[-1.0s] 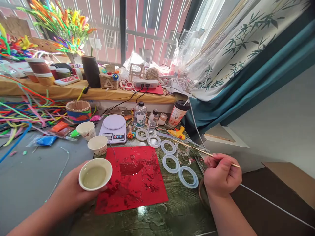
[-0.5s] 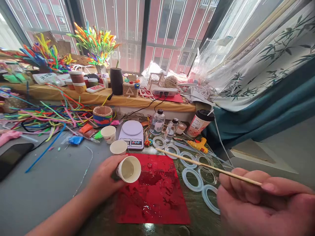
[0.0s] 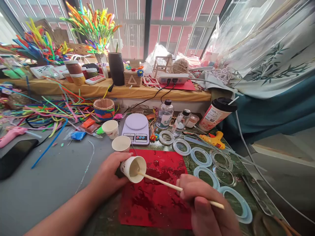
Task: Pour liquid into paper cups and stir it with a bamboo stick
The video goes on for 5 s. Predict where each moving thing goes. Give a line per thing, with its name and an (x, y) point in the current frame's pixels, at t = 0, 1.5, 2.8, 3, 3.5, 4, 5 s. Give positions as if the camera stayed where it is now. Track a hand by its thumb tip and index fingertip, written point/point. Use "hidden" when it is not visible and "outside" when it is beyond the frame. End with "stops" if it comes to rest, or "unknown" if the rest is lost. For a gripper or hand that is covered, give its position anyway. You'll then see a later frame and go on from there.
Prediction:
white paper cup with liquid: (135, 169) (133, 166) (129, 169) (130, 169) (129, 169) (126, 168) (127, 166)
bamboo stirring stick: (180, 189) (177, 185) (173, 189) (170, 189) (173, 190) (179, 180) (175, 179)
right hand: (194, 191)/(179, 195) (190, 185)/(179, 197) (189, 193)/(176, 205) (187, 191)/(176, 203) (189, 191)/(177, 204) (194, 185)/(178, 197) (192, 179)/(178, 193)

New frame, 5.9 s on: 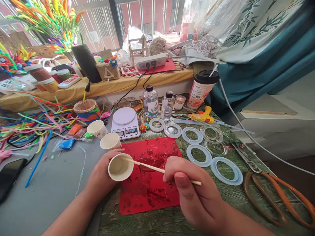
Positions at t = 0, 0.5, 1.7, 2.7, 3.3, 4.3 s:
bamboo stirring stick: (161, 170) (165, 171) (159, 180) (160, 192) (160, 188) (162, 181)
right hand: (174, 175)/(164, 189) (182, 177)/(168, 187) (171, 179)/(166, 192) (172, 213)/(166, 221) (170, 207)/(163, 216) (169, 190)/(164, 204)

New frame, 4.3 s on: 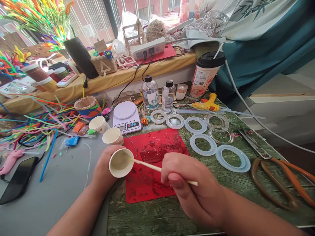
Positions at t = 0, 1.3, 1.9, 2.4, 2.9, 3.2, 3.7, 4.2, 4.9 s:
bamboo stirring stick: (162, 171) (159, 158) (158, 163) (154, 168) (153, 167) (152, 166) (152, 168) (155, 162) (154, 166)
right hand: (168, 179)/(164, 193) (167, 158)/(162, 172) (167, 165)/(162, 179) (165, 169)/(160, 182) (163, 169)/(160, 185) (163, 165)/(159, 179) (161, 167)/(159, 182) (162, 165)/(159, 179) (163, 163)/(159, 178)

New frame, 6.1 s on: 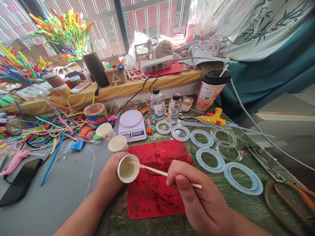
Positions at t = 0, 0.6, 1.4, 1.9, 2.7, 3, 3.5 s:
bamboo stirring stick: (167, 174) (167, 173) (164, 177) (166, 174) (174, 178) (168, 175) (167, 178)
right hand: (175, 174)/(169, 189) (175, 173)/(170, 190) (176, 175)/(171, 192) (173, 174)/(171, 193) (189, 185)/(178, 196) (182, 181)/(171, 193) (174, 174)/(171, 192)

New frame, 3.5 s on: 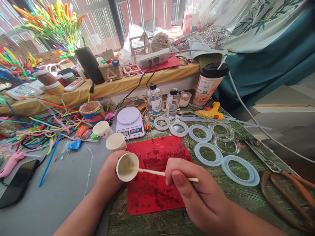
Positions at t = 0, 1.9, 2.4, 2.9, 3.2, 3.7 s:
white paper cup with liquid: (127, 167) (123, 165) (124, 165) (124, 165) (120, 164) (114, 163)
bamboo stirring stick: (164, 174) (167, 171) (167, 165) (164, 168) (156, 160) (147, 156)
left hand: (129, 164)/(130, 158) (131, 161)/(127, 158) (131, 162)/(128, 159) (131, 162)/(128, 155) (127, 164)/(122, 153) (128, 161)/(119, 152)
right hand: (171, 170)/(169, 188) (172, 169)/(175, 185) (177, 168)/(173, 182) (174, 162)/(165, 176) (173, 145)/(161, 157) (163, 157)/(165, 154)

